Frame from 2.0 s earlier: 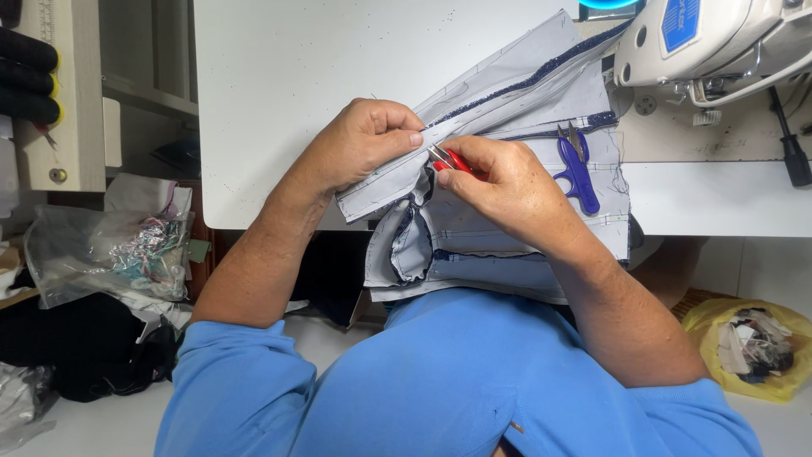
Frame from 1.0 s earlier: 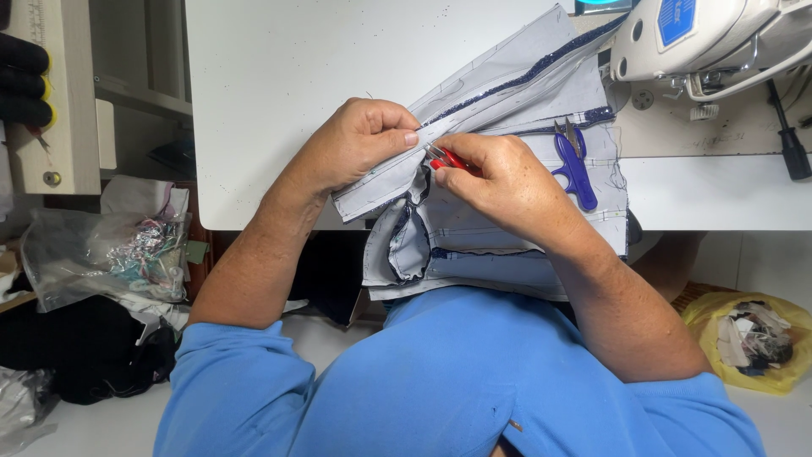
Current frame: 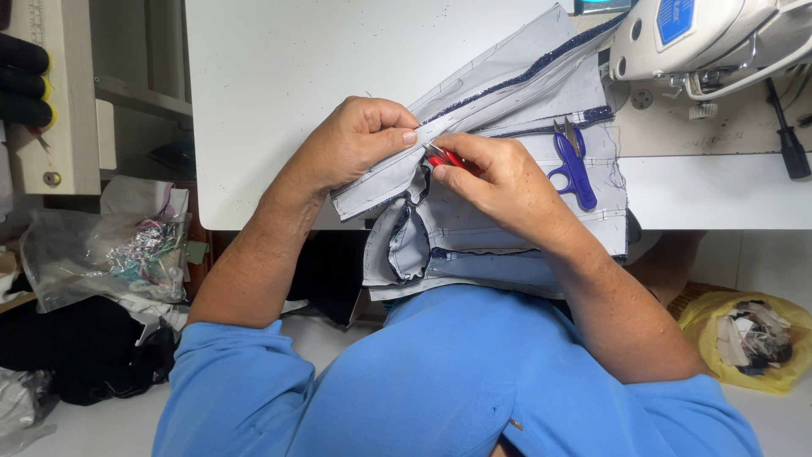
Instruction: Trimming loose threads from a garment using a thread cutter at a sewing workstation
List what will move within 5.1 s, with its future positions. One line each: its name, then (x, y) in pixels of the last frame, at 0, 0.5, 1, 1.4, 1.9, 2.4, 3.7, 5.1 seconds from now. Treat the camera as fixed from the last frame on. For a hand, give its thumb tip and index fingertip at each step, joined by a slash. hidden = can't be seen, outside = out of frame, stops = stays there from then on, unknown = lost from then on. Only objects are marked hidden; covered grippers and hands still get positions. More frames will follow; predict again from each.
right hand: (436, 171)/(430, 149) (436, 170)/(428, 150) (437, 168)/(428, 149) (439, 168)/(431, 154) (438, 175)/(437, 157) (445, 175)/(445, 153) (446, 146)/(436, 148) (442, 176)/(441, 171)

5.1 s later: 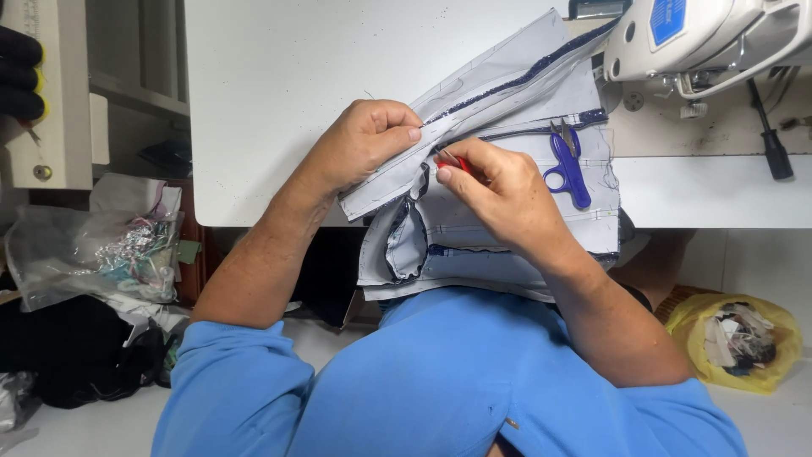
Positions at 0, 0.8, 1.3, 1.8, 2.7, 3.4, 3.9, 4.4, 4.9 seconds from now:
right hand: (443, 171)/(442, 166) (443, 165)/(441, 155) (442, 165)/(438, 155) (447, 164)/(443, 155) (444, 165)/(441, 156) (441, 148)/(440, 154) (433, 164)/(432, 171) (440, 179)/(441, 166) (436, 179)/(439, 168)

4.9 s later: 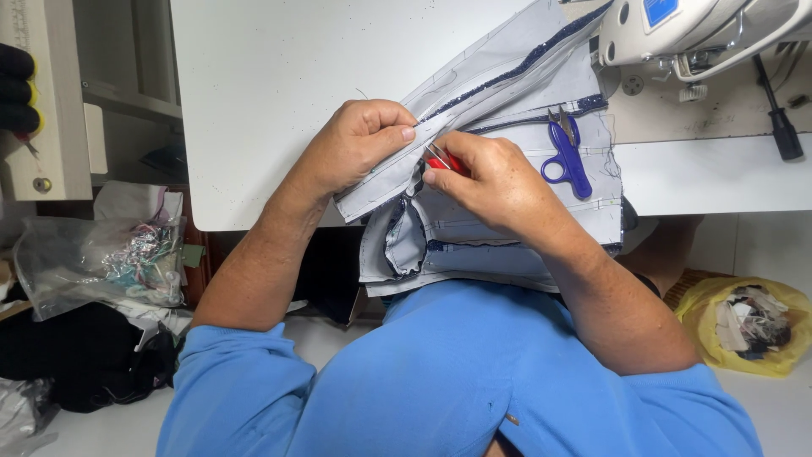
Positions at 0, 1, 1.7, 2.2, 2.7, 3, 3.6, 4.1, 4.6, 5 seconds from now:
red thread snips: (443, 160) (444, 158) (444, 154) (458, 149) (465, 140) (477, 123) (442, 152) (458, 146) (462, 142) (435, 149)
left hand: (411, 131)/(421, 141) (411, 133)/(420, 144) (410, 135)/(420, 144) (407, 133)/(417, 142) (404, 133)/(416, 141) (410, 153)/(415, 139) (395, 158)/(400, 148) (390, 190)/(405, 173) (397, 190)/(407, 169) (398, 187)/(413, 169)
right hand: (432, 173)/(434, 162) (435, 167)/(435, 157) (435, 164)/(435, 160) (437, 147)/(434, 137) (450, 146)/(452, 145) (452, 134)/(450, 106) (441, 127)/(439, 128) (444, 137)/(437, 128) (445, 147)/(449, 129) (433, 166)/(430, 142)

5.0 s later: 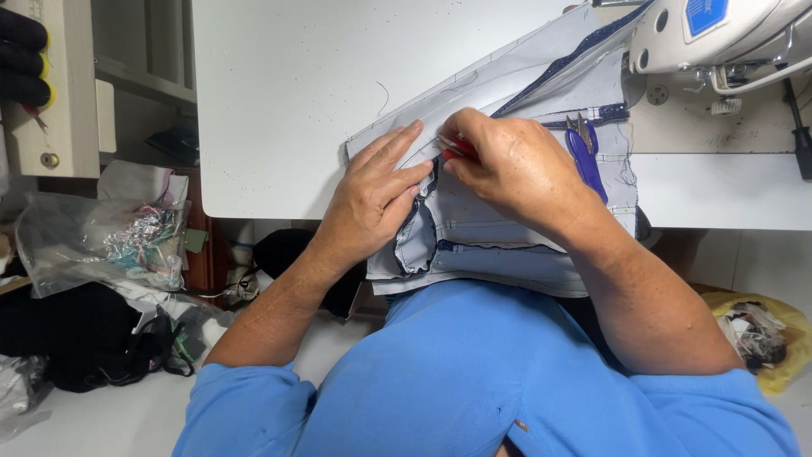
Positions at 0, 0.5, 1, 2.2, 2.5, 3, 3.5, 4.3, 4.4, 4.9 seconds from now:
red thread snips: (457, 149) (457, 149) (457, 150) (448, 153) (453, 150) (459, 169) (460, 173) (475, 130) (476, 128) (478, 124)
right hand: (454, 165)/(452, 141) (454, 164)/(456, 140) (451, 164)/(453, 140) (439, 164)/(443, 142) (441, 157)/(447, 134) (454, 139)/(444, 131) (457, 148)/(440, 122) (463, 149)/(459, 123) (464, 148)/(460, 122) (465, 144)/(462, 115)

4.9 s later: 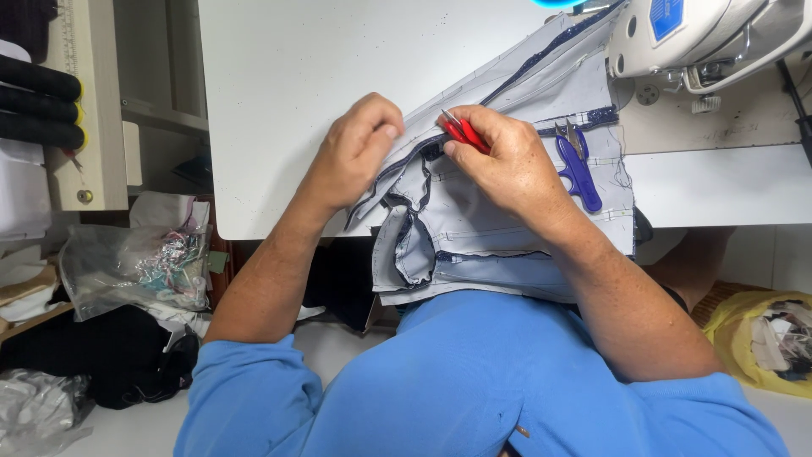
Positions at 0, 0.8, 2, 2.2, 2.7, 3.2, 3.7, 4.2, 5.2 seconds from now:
red thread snips: (463, 132) (423, 146) (784, 168) (752, 140) (710, 155) (697, 147) (685, 138) (726, 125) (707, 197)
light grey garment with navy seams: (504, 184) (489, 177) (537, 161) stops
left hand: (390, 126)/(404, 133) (383, 145)/(390, 122) (382, 282)/(383, 301) (379, 263)/(384, 250) (420, 243)/(423, 236) (433, 179)/(434, 178) (439, 249)/(436, 254) (415, 312)/(405, 319) (410, 206)/(372, 133)
right hand: (452, 152)/(447, 124) (417, 144)/(409, 138) (766, 150)/(763, 161) (752, 120)/(749, 122) (724, 136)/(724, 148) (676, 188)/(686, 167) (691, 132)/(693, 140) (741, 118)/(743, 123) (685, 177)/(692, 177)

